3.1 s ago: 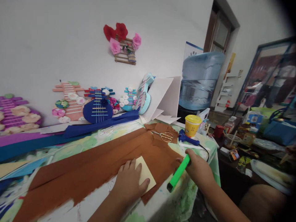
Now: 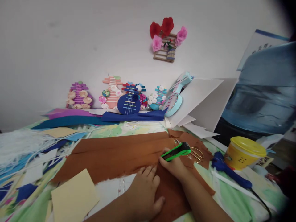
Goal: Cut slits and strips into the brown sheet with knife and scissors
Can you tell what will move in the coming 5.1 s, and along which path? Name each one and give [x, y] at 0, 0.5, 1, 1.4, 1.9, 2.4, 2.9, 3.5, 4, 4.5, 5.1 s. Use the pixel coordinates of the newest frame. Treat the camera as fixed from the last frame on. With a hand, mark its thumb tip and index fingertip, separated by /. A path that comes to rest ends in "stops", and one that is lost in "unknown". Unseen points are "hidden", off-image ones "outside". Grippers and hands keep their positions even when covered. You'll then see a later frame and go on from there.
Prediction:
left hand: [164, 200]/[158, 181] [165, 198]/[161, 175] [166, 197]/[160, 171] stops

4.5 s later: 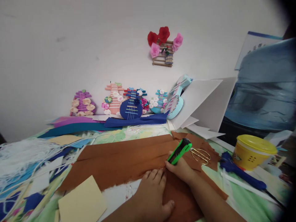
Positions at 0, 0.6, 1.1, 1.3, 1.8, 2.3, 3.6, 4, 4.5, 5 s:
right hand: [165, 162]/[170, 163] [167, 162]/[172, 162] [165, 164]/[171, 165] [165, 163]/[171, 164] [165, 162]/[171, 164] [167, 159]/[172, 161] [165, 163]/[170, 163] [167, 160]/[172, 162] [166, 166]/[171, 167] [165, 169]/[171, 170]

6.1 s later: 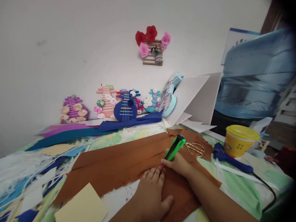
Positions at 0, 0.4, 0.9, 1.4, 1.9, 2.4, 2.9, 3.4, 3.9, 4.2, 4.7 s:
right hand: [162, 160]/[167, 160] [163, 159]/[168, 161] [162, 166]/[168, 164] [161, 164]/[167, 162] [163, 161]/[169, 162] [162, 163]/[169, 162] [162, 166]/[169, 165] [162, 162]/[168, 162] [162, 162]/[168, 163] [163, 167]/[168, 167] [163, 162]/[168, 162]

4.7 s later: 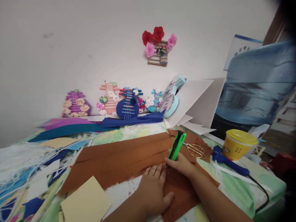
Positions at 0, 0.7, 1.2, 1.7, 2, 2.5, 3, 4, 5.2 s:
green and black utility knife: [177, 146] [183, 153] [181, 154] [180, 154] [179, 154] [182, 151] [180, 154] [179, 152] [178, 154]
right hand: [165, 160]/[170, 160] [168, 163]/[172, 165] [167, 165]/[172, 168] [166, 165]/[172, 169] [167, 165]/[173, 168] [169, 162]/[174, 167] [167, 165]/[173, 169] [169, 163]/[174, 169] [166, 168]/[175, 172]

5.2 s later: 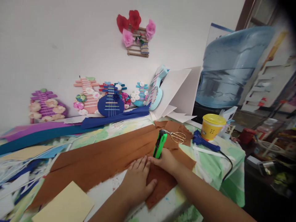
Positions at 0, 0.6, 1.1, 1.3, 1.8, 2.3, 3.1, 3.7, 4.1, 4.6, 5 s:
right hand: [149, 159]/[158, 160] [152, 153]/[156, 159] [151, 157]/[157, 160] [151, 156]/[156, 159] [151, 156]/[157, 160] [150, 157]/[157, 159] [150, 161]/[157, 162] [150, 159]/[157, 160] [151, 157]/[158, 160] [151, 157]/[158, 159] [151, 161]/[157, 162]

